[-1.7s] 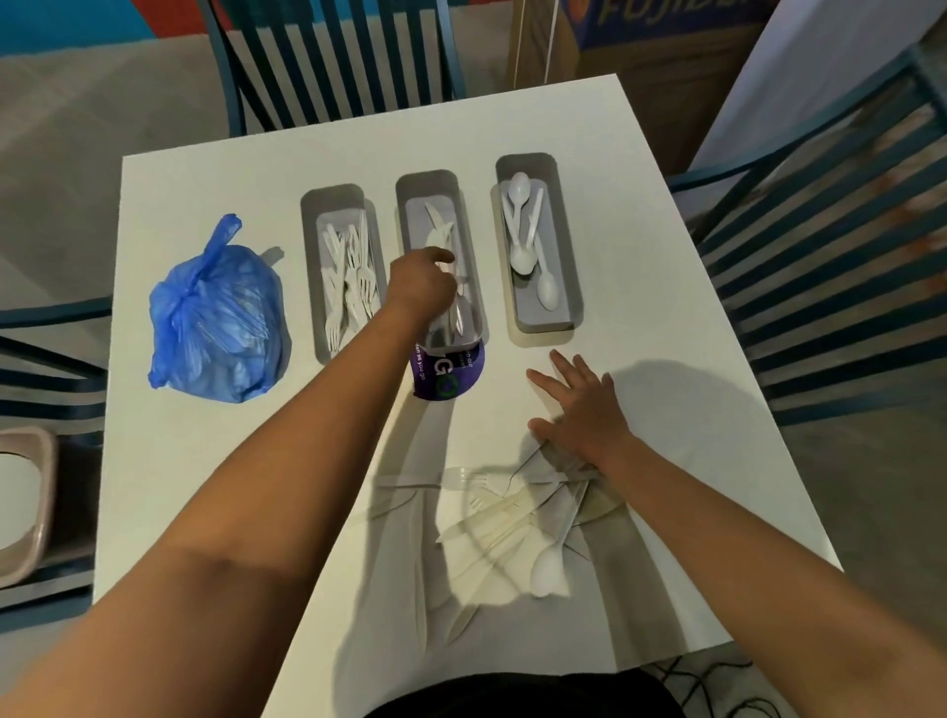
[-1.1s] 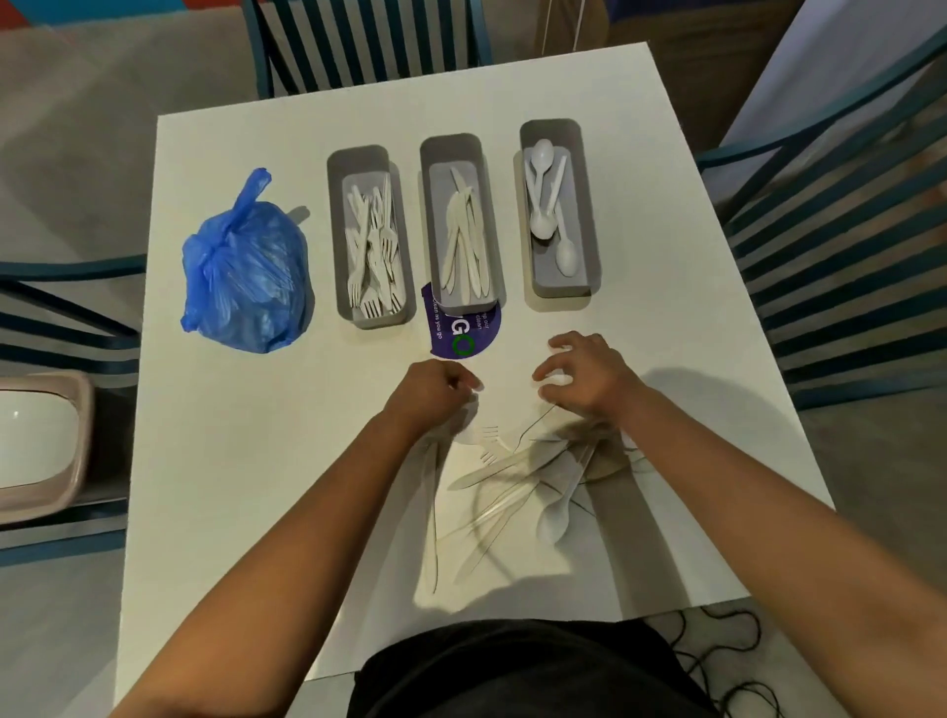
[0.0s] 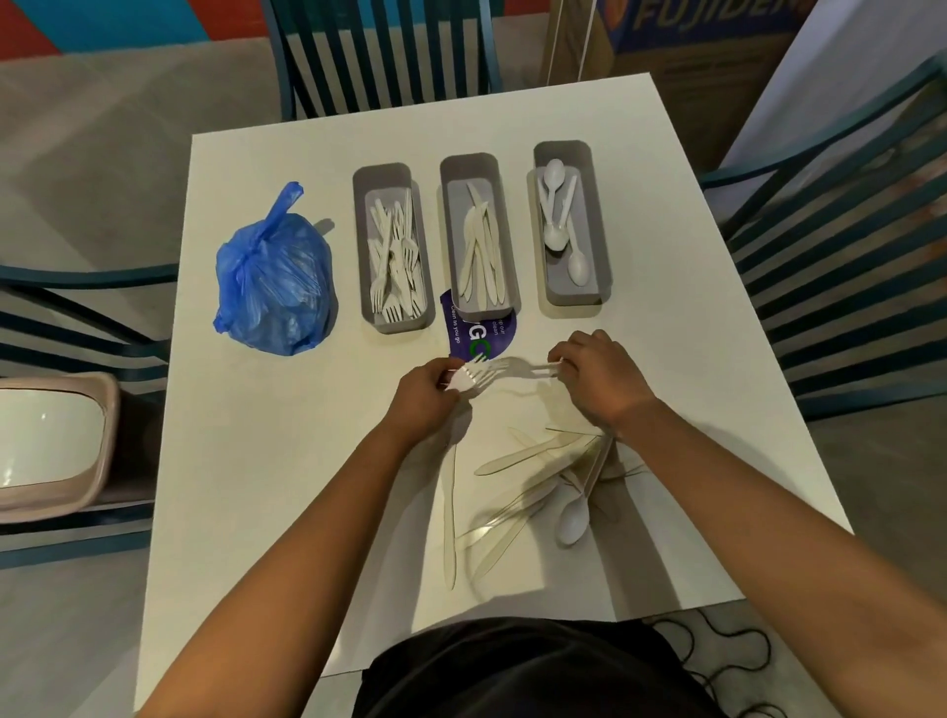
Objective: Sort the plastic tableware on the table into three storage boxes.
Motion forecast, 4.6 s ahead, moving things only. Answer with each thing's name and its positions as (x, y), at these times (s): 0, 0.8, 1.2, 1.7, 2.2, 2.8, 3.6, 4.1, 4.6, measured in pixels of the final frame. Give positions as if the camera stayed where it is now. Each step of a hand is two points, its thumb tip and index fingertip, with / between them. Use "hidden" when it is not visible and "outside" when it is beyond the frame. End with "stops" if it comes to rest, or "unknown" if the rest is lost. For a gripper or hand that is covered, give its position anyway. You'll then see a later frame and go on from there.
white plastic fork: (460, 380) (386, 266) (374, 241) (382, 218) (383, 219) hidden hidden hidden hidden
white plastic fork: (518, 369) (436, 283) (416, 248) (402, 226) hidden hidden hidden hidden hidden
cream plastic knife: (398, 470) (398, 470) (398, 470) (398, 470) (398, 470) (419, 452) (393, 396) (451, 328) (466, 268)
cream plastic knife: (448, 515) (448, 515) (448, 515) (448, 515) (448, 515) (448, 515) (443, 422) (501, 300) (491, 245)
left hand: (456, 392)/(461, 365) (373, 292)/(378, 273) (367, 254)/(370, 241) (360, 212)/(362, 205) (380, 329)/(394, 323) (389, 464)/(395, 447) (367, 417)/(380, 420) (432, 341)/(448, 312) (456, 264)/(465, 247)
right hand: (564, 357)/(550, 353) (448, 283)/(440, 283) (419, 246)/(410, 232) (399, 227)/(407, 211) (455, 338)/(447, 344) (452, 471)/(435, 462) (481, 424)/(482, 435) (517, 333)/(504, 289) (508, 267)/(493, 245)

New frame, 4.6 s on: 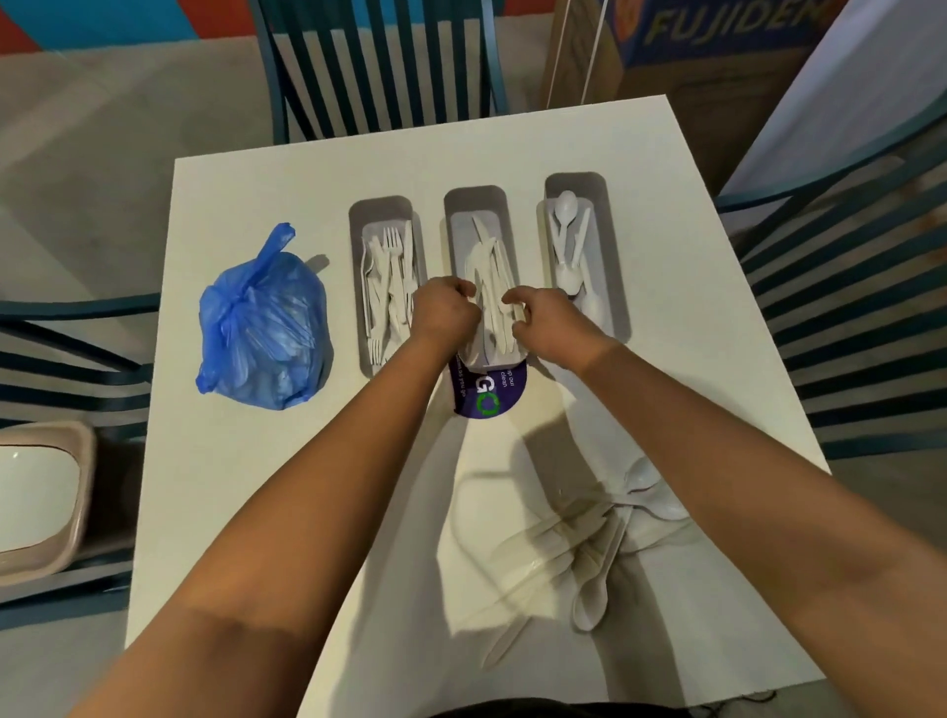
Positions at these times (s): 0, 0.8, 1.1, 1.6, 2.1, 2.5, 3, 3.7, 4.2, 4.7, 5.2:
white plastic spoon: (633, 500) (633, 500) (633, 500) (633, 500) (616, 498) (616, 495) (629, 416) (611, 280) (596, 254) stops
cream plastic knife: hidden hidden hidden hidden (558, 518) (568, 504) (547, 465) (504, 321) (499, 294) hidden hidden
left hand: (464, 315)/(473, 294) (477, 309)/(491, 301) (515, 426)/(528, 418) (531, 499)/(545, 493) (542, 515)/(542, 499) (530, 517)/(535, 499) (531, 494)/(529, 470) (490, 338)/(498, 317) (491, 285)/(498, 265) (537, 385)/(543, 377) (573, 518)/(583, 526)
right hand: (520, 318)/(503, 292) (535, 327)/(525, 315) (578, 379)/(567, 375) (654, 471)/(641, 464) (659, 513)/(647, 488) (656, 508)/(647, 501) (661, 428)/(659, 430) (643, 291)/(621, 287) (599, 256)/(596, 234) (621, 357)/(605, 360) (633, 467)/(613, 456)

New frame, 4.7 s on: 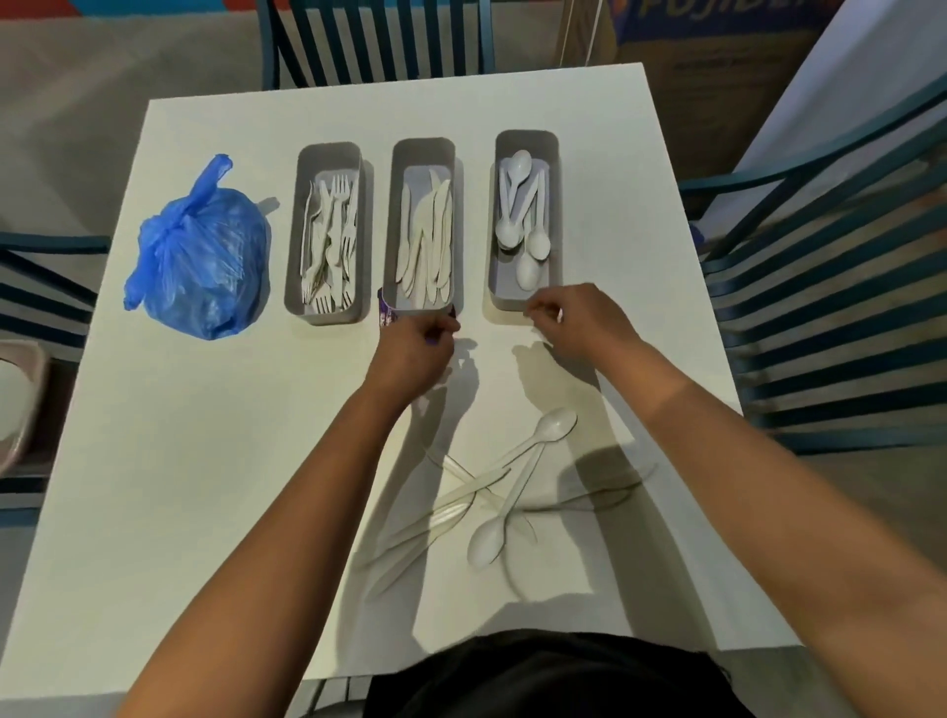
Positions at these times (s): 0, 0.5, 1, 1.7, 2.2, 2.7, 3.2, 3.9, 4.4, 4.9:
white plastic spoon: (528, 443) (524, 446) (526, 449) (520, 319) (528, 268) (515, 228) (509, 226) hidden hidden hidden
cream plastic knife: (451, 497) (465, 495) (453, 478) (448, 421) (397, 319) (394, 249) (395, 239) hidden hidden hidden
white plastic spoon: (503, 512) (503, 512) (503, 512) (503, 512) (503, 512) (503, 512) (503, 512) (506, 498) (519, 495) (546, 337)
cream plastic knife: (414, 533) (414, 533) (414, 533) (414, 533) (414, 533) (414, 533) (414, 533) (414, 533) (426, 528) (421, 427)
left hand: (444, 330)/(456, 324) (473, 468)/(479, 475) (447, 477)/(451, 475) (444, 409)/(459, 388) (391, 321)/(412, 296) (372, 278)/(394, 257) (377, 237)/(395, 225) (433, 462)/(445, 459) (448, 514)/(449, 510) (438, 399)/(457, 398)
right hand: (538, 310)/(525, 314) (545, 426)/(529, 415) (561, 418)/(555, 416) (556, 358)/(542, 343) (552, 304)/(542, 295) (529, 253)/(531, 256) (520, 241)/(524, 232) (535, 444)/(516, 441) (547, 452)/(538, 455) (570, 374)/(559, 379)

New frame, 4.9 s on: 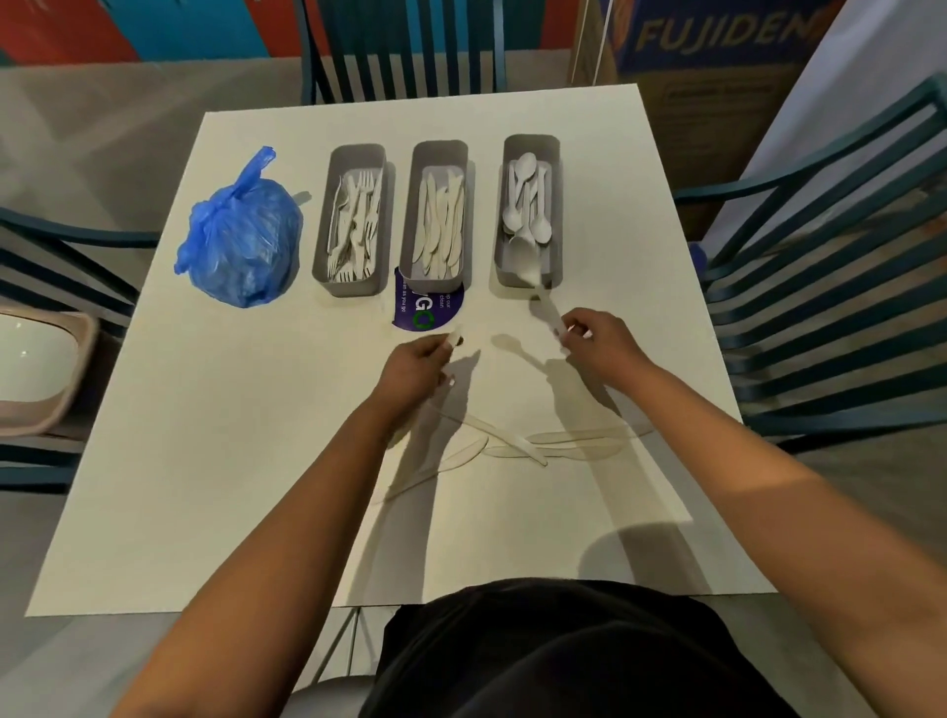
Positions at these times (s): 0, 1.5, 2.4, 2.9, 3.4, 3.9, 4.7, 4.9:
white plastic spoon: (543, 293) (534, 205) hidden hidden hidden hidden hidden hidden
cream plastic knife: (429, 373) (430, 224) hidden hidden hidden hidden hidden hidden
cream plastic knife: (434, 471) (434, 471) (447, 462) (450, 429) (455, 409) (452, 364) (407, 252) (409, 243)
cream plastic knife: (553, 452) (553, 452) (553, 452) (536, 412) (536, 410) (527, 311) (437, 197) (428, 197)
left hand: (445, 347)/(462, 349) (434, 232)/(437, 220) (446, 459)/(454, 438) (443, 424)/(446, 419) (445, 408)/(439, 416) (451, 367)/(470, 356) (397, 272)/(412, 245) (397, 254)/(414, 233)
right hand: (565, 331)/(555, 335) (544, 233)/(541, 244) (572, 466)/(549, 414) (567, 412)/(564, 401) (569, 396)/(565, 396) (553, 338)/(542, 336) (445, 223)/(448, 207) (438, 207)/(451, 196)

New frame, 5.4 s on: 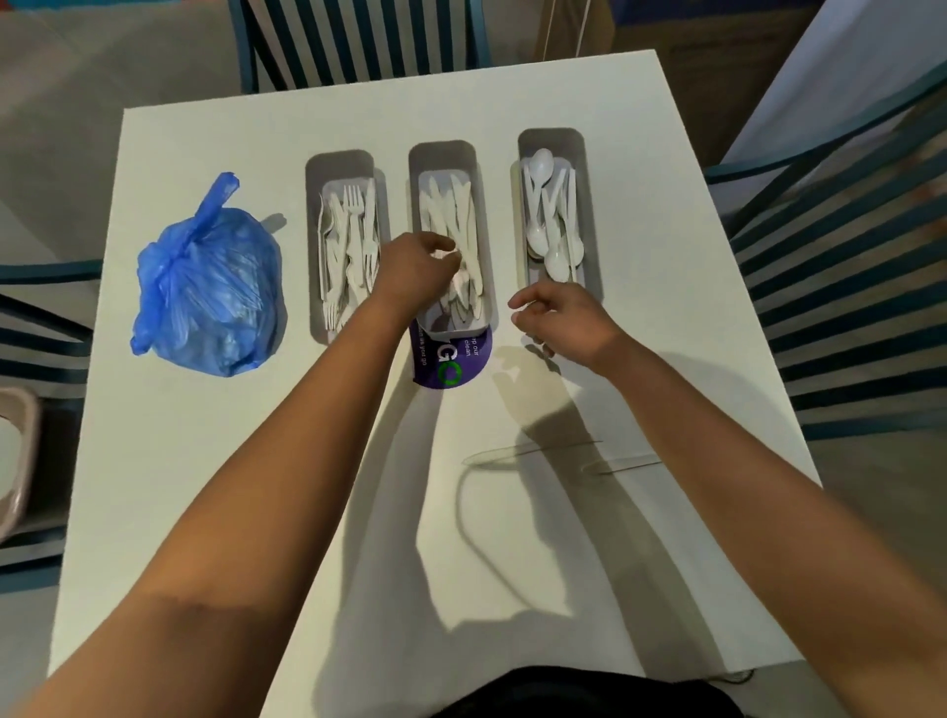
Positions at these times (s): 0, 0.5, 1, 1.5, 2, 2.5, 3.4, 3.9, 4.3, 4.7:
cream plastic knife: (533, 449) (533, 449) (551, 441) (542, 433) (522, 429) (470, 336) (442, 263) hidden hidden hidden
cream plastic knife: (630, 463) (630, 463) (635, 455) (638, 456) (626, 429) (582, 317) (473, 254) hidden hidden hidden
left hand: (453, 246)/(450, 238) (497, 422)/(506, 407) (511, 452)/(511, 437) (507, 462)/(505, 449) (494, 460)/(492, 450) (453, 382)/(473, 353) (425, 286)/(435, 273) (432, 310)/(440, 296) (484, 353)/(481, 332) (418, 391)/(418, 364)
right hand: (515, 314)/(507, 308) (593, 394)/(584, 387) (665, 458)/(646, 437) (675, 447)/(658, 437) (657, 442)/(648, 446) (596, 361)/(582, 366) (480, 251)/(476, 241) (497, 302)/(491, 294) (545, 360)/(538, 340) (495, 350)/(487, 343)

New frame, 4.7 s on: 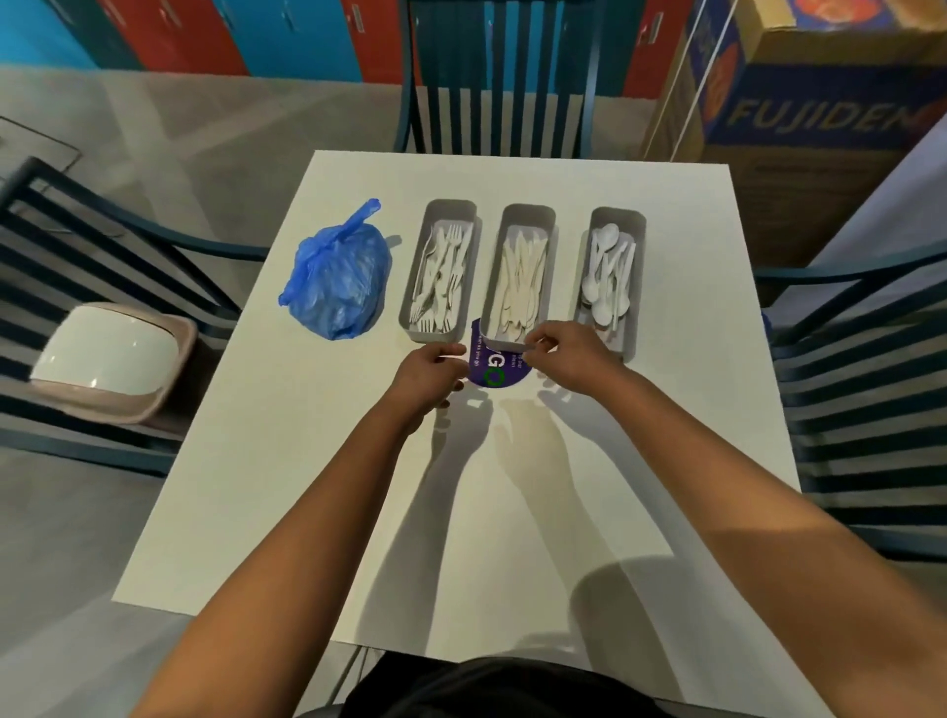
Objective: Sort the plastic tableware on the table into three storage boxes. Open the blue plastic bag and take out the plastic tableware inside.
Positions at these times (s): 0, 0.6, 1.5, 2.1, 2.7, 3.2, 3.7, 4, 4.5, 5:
blue plastic bag: (337, 278) (336, 276) (352, 296) (337, 343) (450, 431) (503, 438) (513, 440) stops
left hand: (462, 366)/(467, 349) (298, 248)/(300, 243) (309, 247)/(325, 269) (295, 301)/(313, 312) (401, 411)/(422, 414) (480, 455)/(506, 451) (476, 432)/(482, 392) (471, 428)/(476, 418) (424, 432)/(422, 424) (469, 409)/(481, 405)
right hand: (527, 350)/(523, 347) (357, 277)/(356, 280) (347, 270)/(363, 282) (319, 315)/(321, 315) (441, 412)/(435, 409) (501, 412)/(486, 396) (510, 435)/(493, 401) (530, 441)/(525, 447) (594, 426)/(586, 420) (545, 405)/(534, 405)

